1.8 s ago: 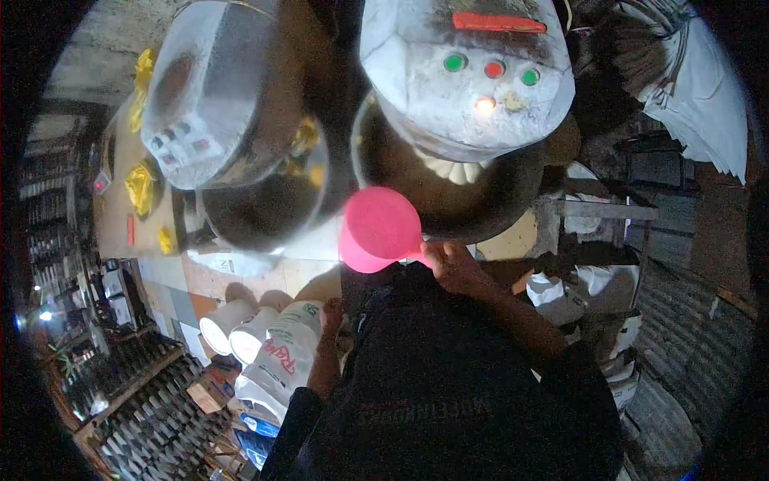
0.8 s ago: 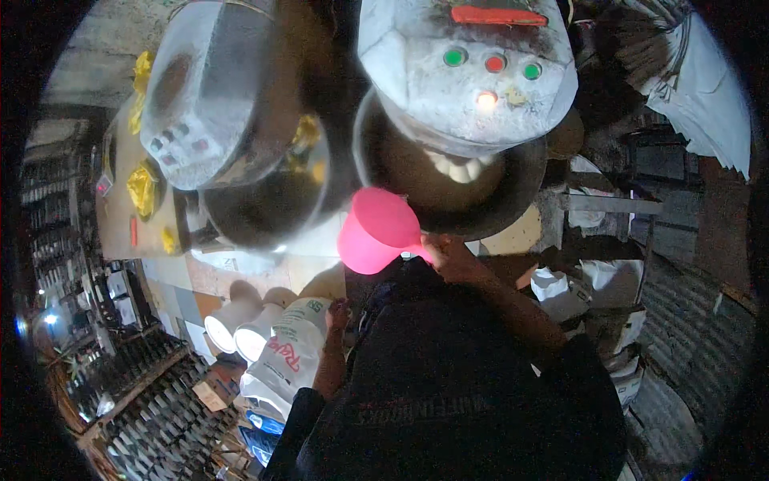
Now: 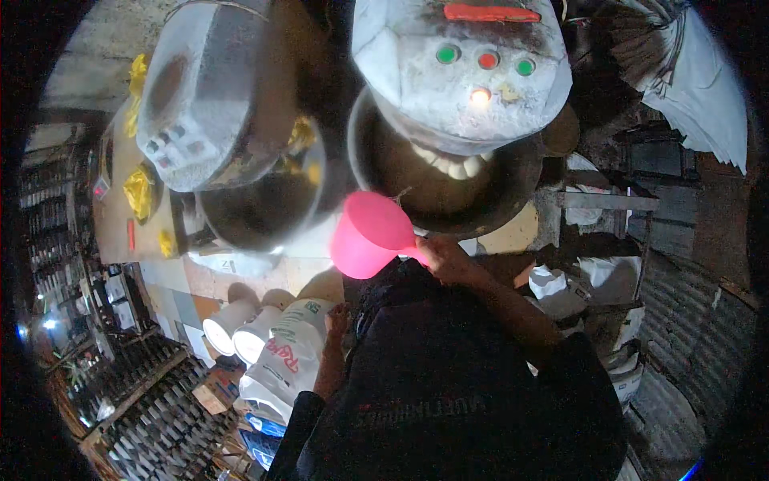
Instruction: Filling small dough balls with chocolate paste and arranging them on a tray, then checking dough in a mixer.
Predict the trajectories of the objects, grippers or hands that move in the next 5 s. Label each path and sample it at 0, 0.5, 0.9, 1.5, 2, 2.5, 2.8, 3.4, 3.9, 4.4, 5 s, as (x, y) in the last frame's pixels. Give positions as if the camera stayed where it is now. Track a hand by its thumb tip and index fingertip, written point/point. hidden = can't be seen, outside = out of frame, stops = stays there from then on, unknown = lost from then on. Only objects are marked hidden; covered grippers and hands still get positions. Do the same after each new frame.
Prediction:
right hand: (419, 252)/(414, 240) (418, 249)/(412, 239) (418, 241)/(414, 241) (421, 253)/(411, 238) (417, 241)/(411, 242) (418, 237)/(417, 252) (416, 239)/(407, 245) (415, 245)/(418, 254) (414, 245)/(410, 254) (413, 249)/(411, 254) (418, 255)/(408, 247)

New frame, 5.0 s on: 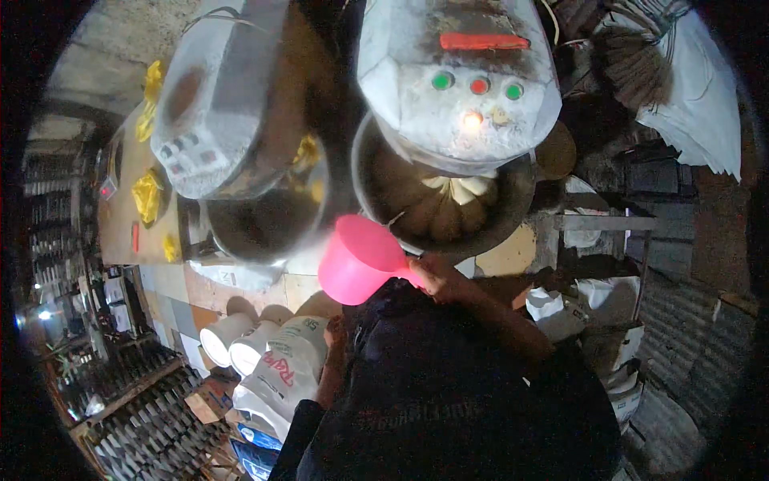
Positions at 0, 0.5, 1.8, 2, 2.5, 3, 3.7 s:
pink plastic water scoop: (363, 259) (354, 244) (171, 119) (234, 152) (349, 227) (365, 224) (351, 206)
left hand: (343, 318)/(339, 314) (328, 322)/(330, 321) (319, 338)/(322, 339) (298, 330)/(304, 325) (302, 309)/(304, 306) (306, 303)/(304, 299) (315, 309)/(314, 304)
right hand: (407, 273)/(398, 266) (402, 262)/(397, 251) (194, 120)/(216, 129) (275, 174)/(295, 183) (384, 250)/(381, 259) (404, 248)/(399, 250) (390, 227)/(396, 237)

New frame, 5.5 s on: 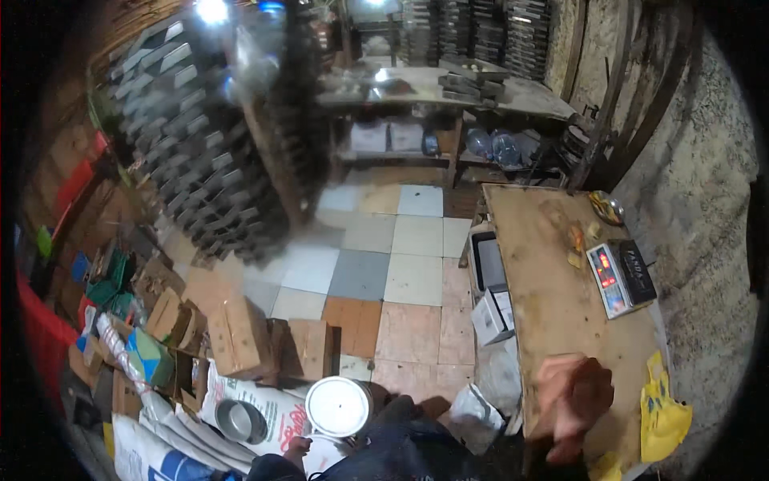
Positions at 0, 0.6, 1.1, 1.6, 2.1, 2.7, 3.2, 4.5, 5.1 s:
pale dough ball: hidden hidden hidden hidden hidden (409, 90) (390, 71) (382, 93) (380, 90)
small metal spoon: hidden hidden hidden (404, 83) hidden hidden hidden (405, 106) (411, 100)
left hand: (314, 433)/(315, 443) (341, 272)/(342, 271) (330, 254)/(332, 259) (370, 155)/(369, 159) (429, 109)/(427, 108) (404, 90)/(402, 88) (394, 71)/(381, 69) (376, 88)/(379, 94) (377, 85)/(376, 92)
right hand: (595, 381)/(591, 372) (441, 82)/(426, 67) (416, 47)/(406, 47) (394, 101)/(396, 104) (426, 97)/(429, 99) (428, 105)/(432, 101) (391, 74)/(390, 70) (406, 106)/(407, 105) (413, 101)/(410, 101)

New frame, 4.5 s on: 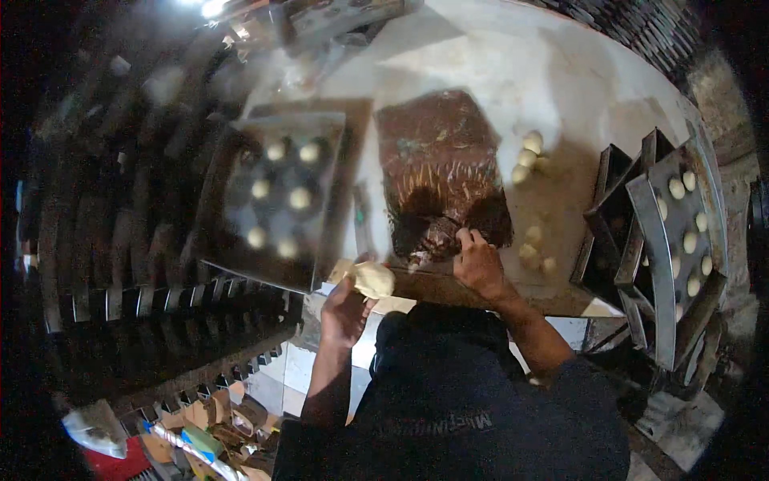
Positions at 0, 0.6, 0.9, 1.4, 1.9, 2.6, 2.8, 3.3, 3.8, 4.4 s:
pale dough ball: (373, 280) (366, 264) (382, 254) (412, 230) (393, 250) (276, 411) (280, 408) (270, 325) (220, 292) (226, 232)
small metal spoon: (458, 233) (483, 176) (476, 180) (440, 237) (445, 258) (453, 293) stops
left hand: (346, 272)/(367, 258) (350, 257)/(356, 238) (366, 247)/(375, 229) (385, 225)/(402, 216) (358, 246)/(376, 224) (284, 420)/(275, 390) (284, 404)/(270, 393) (248, 333)/(281, 311) (243, 275)/(232, 257) (228, 287)/(221, 276)
right hand: (459, 249)/(462, 236) (485, 197)/(478, 185) (473, 199)/(473, 193) (472, 245)/(451, 229) (423, 254)/(419, 238) (287, 410)/(287, 400) (283, 410)/(276, 388) (281, 314)/(276, 287) (243, 287)/(235, 279) (227, 238)/(223, 231)

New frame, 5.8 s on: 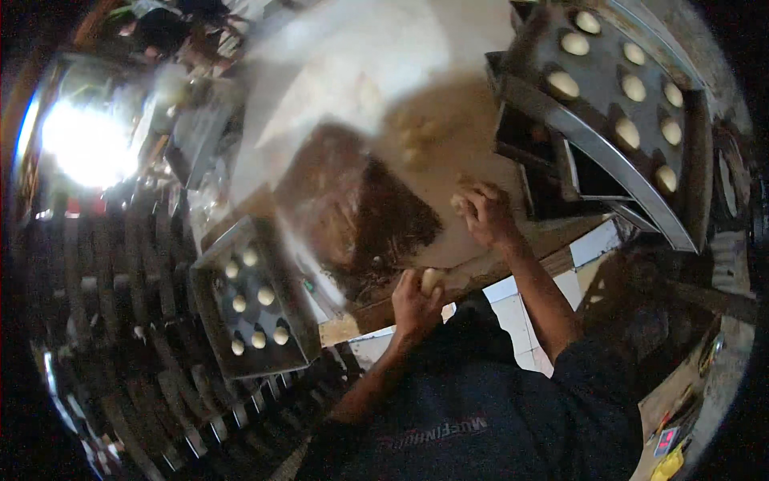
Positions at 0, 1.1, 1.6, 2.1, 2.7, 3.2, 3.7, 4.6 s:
pale dough ball: (431, 280) (334, 413) (336, 336) (312, 312) (335, 280) (282, 375) (285, 450) (238, 390)
small metal spoon: (388, 320) (388, 320) (419, 251) (354, 202) (367, 256) hidden hidden hidden
left hand: (439, 280)/(428, 272) (332, 414)/(345, 398) (321, 340)/(332, 325) (294, 319)/(306, 294) (312, 286)/(327, 270) (310, 379)/(273, 366) (307, 439)/(285, 439) (236, 364)/(238, 365)
right hand: (465, 198)/(462, 183) (320, 399)/(321, 386) (429, 261)/(423, 250) (372, 202)/(363, 195) (408, 250)/(385, 247) (292, 382)/(284, 369) (300, 450)/(282, 443) (248, 371)/(249, 368)

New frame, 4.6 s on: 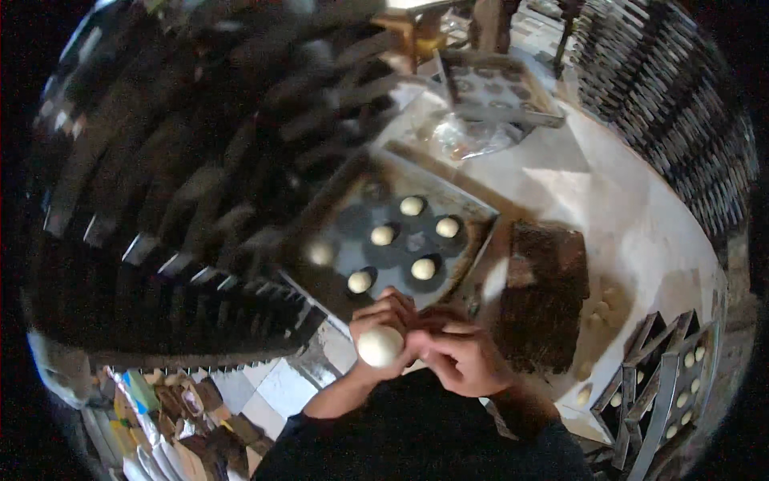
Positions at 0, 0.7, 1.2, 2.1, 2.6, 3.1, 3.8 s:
pale dough ball: (380, 345) (351, 222) (349, 216) stops
pale dough ball: hidden hidden hidden (457, 441) (463, 410) (483, 340) (537, 328)
small metal spoon: hidden hidden hidden (547, 379) (547, 379) (555, 345) (554, 339)
left hand: (432, 331)/(415, 325) (306, 297)/(297, 276) (395, 323)/(394, 313) (475, 451)/(481, 414) (449, 399)/(465, 396) (478, 333)/(487, 323) (534, 314)/(539, 317)
right hand: (426, 345)/(426, 342) (354, 237)/(351, 210) (568, 356)/(582, 353) (472, 428)/(480, 417) (494, 391)/(506, 380) (553, 357)/(550, 345) (551, 363)/(555, 344)

